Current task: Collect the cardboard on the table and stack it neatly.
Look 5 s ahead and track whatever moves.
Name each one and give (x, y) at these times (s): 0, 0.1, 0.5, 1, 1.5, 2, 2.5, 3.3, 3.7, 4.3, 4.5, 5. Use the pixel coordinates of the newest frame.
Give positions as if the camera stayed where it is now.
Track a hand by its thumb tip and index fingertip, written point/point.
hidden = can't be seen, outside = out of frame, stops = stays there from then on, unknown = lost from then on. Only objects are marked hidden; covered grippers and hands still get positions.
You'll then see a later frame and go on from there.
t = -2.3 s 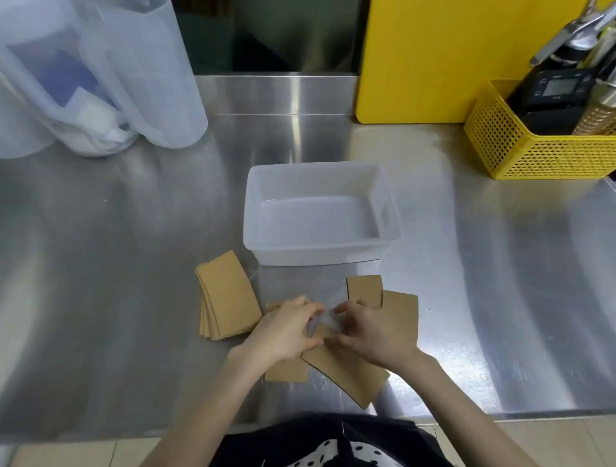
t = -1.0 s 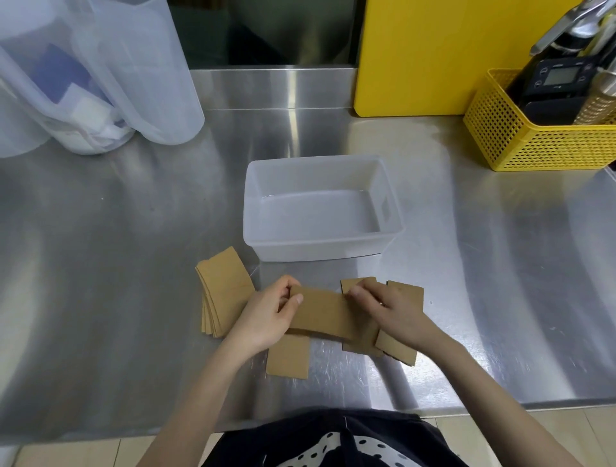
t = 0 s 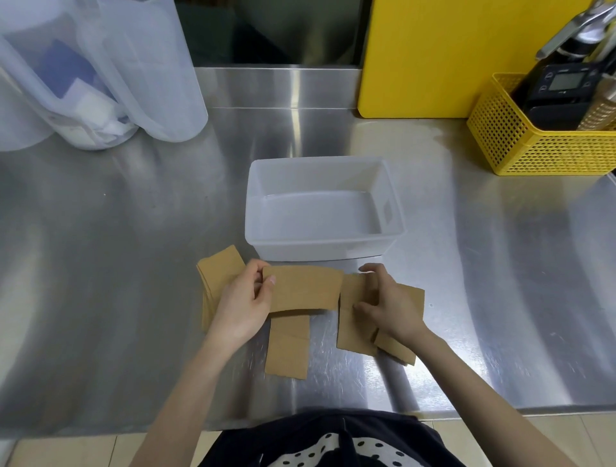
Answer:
stack of brown cardboard sleeves: (301, 289) (302, 291) (302, 283) (302, 289) (309, 293) (323, 288) (321, 289) (297, 281) (301, 288) (265, 280) (233, 284) (220, 287)
brown cardboard sleeve: (357, 314) (360, 300) (372, 265) (319, 286) (315, 291) hidden hidden hidden hidden hidden hidden hidden
brown cardboard sleeve: (402, 324) (402, 324) (402, 324) (402, 324) (402, 324) (414, 316) (412, 315) (355, 283) (327, 292) hidden hidden hidden
left hand: (269, 273)/(271, 276) (267, 271)/(270, 275) (269, 267)/(276, 273) (283, 266)/(289, 273) (294, 281)/(296, 268) (300, 275)/(302, 267) (297, 277)/(299, 264) (287, 270)/(292, 260) (279, 264)/(295, 260) (232, 265)/(240, 257) (195, 276)/(204, 270) (183, 281)/(191, 277)
right hand: (359, 300)/(361, 263) (368, 287)/(371, 248) (379, 246)/(373, 236) (306, 264)/(295, 247) (306, 267)/(303, 258) (400, 299)/(410, 273) (404, 307)/(425, 281) (331, 260)/(322, 255) (295, 259)/(292, 251) (315, 238)/(306, 239) (309, 269)/(307, 263) (285, 324)/(298, 290)

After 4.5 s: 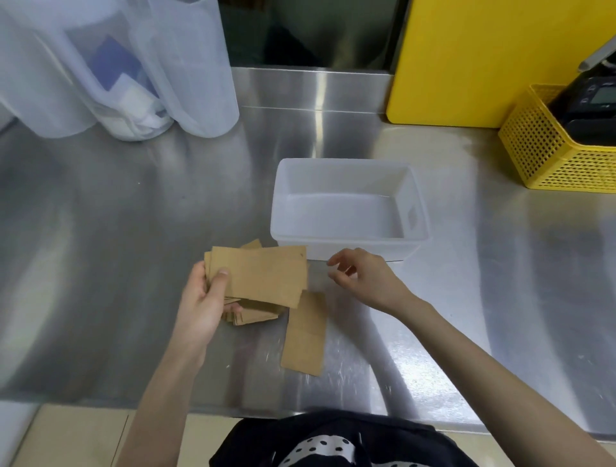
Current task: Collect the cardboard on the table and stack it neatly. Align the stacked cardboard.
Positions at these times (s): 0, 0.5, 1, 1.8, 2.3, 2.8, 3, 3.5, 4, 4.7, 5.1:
stack of brown cardboard sleeves: (256, 276) (243, 278) (255, 274) (303, 270) (336, 289) (325, 281) (330, 280) (349, 299) (349, 300) (350, 302) (331, 284)
brown cardboard sleeve: (306, 333) (298, 335) (328, 309) (347, 277) (345, 283) hidden hidden hidden hidden hidden hidden
left hand: (221, 266)/(230, 261) (209, 270)/(218, 266) (220, 263)/(228, 260) (294, 254)/(306, 254) (316, 269)/(320, 256) (303, 264)/(305, 253) (309, 266)/(309, 254) (331, 300)/(325, 283) (327, 302)/(327, 281) (326, 302)/(323, 286) (300, 278)/(308, 262)
right hand: (330, 268)/(327, 262) (301, 321)/(316, 288) (338, 287)/(338, 274) (324, 241)/(320, 237) (312, 255)/(305, 235) (341, 263)/(340, 238) (355, 291)/(357, 253) (379, 306)/(372, 284) (378, 311)/(370, 286) (385, 311)/(368, 283) (353, 301)/(346, 269)

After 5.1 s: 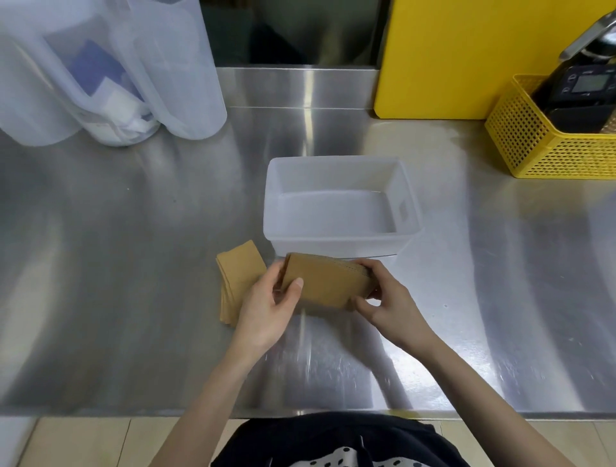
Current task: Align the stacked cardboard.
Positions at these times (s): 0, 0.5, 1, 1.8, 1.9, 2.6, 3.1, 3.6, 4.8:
stack of brown cardboard sleeves: (327, 281) (255, 272) (248, 279) (247, 282) (247, 282) (254, 296) (296, 296) (325, 275) (325, 286)
left hand: (296, 276)/(303, 261) (235, 244)/(235, 218) (239, 251)/(231, 227) (241, 271)/(220, 254) (241, 272)/(222, 253) (249, 296)/(237, 270) (302, 318)/(276, 266) (323, 300)/(310, 251) (333, 315)/(306, 264)
right hand: (350, 297)/(341, 266) (278, 273)/(278, 265) (264, 284)/(271, 278) (248, 269)/(257, 275) (245, 270)/(252, 277) (249, 296)/(256, 290) (295, 310)/(299, 272) (321, 302)/(335, 248) (346, 317)/(337, 259)

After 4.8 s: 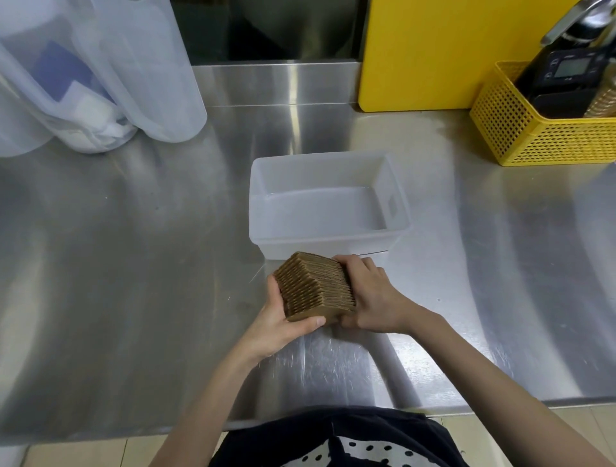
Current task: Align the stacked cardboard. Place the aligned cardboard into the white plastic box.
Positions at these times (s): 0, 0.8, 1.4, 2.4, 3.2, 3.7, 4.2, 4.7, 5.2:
stack of brown cardboard sleeves: (316, 288) (301, 301) (308, 299) (307, 295) (309, 296) (307, 291) (309, 292) (306, 282) (303, 226)
left hand: (325, 318)/(295, 267) (290, 327)/(259, 269) (301, 324)/(261, 256) (285, 320)/(268, 272) (285, 325)/(280, 271) (281, 315)/(276, 270) (280, 313)/(276, 267) (274, 282)/(267, 256) (261, 204)/(265, 189)
right hand: (339, 319)/(327, 259) (318, 326)/(311, 259) (330, 327)/(336, 260) (328, 318)/(336, 264) (336, 321)/(338, 254) (338, 307)/(337, 262) (339, 308)/(337, 265) (335, 290)/(334, 267) (336, 230)/(332, 217)

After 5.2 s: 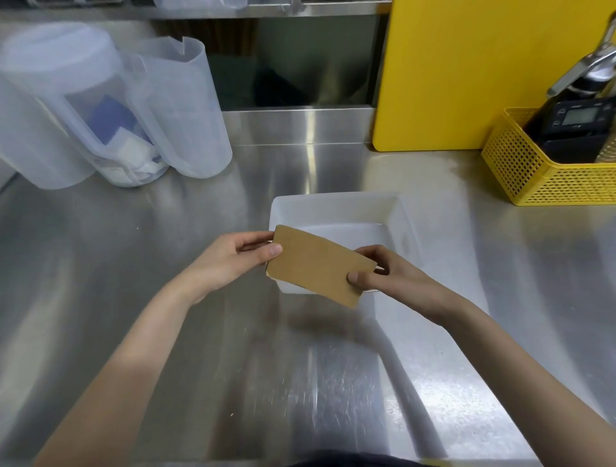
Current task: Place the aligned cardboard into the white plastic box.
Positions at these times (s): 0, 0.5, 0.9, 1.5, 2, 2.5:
stack of brown cardboard sleeves: (319, 266) (316, 227) (312, 232) (302, 240) (299, 243) (301, 246)
left hand: (281, 245)/(285, 230) (302, 195)/(306, 200) (305, 202)/(291, 216) (301, 213)/(291, 219) (296, 209)/(294, 215) (271, 220)/(269, 211)
right hand: (350, 273)/(346, 257) (328, 245)/(340, 254) (318, 250)/(326, 264) (304, 261)/(320, 267) (299, 257)/(316, 272) (302, 238)/(313, 238)

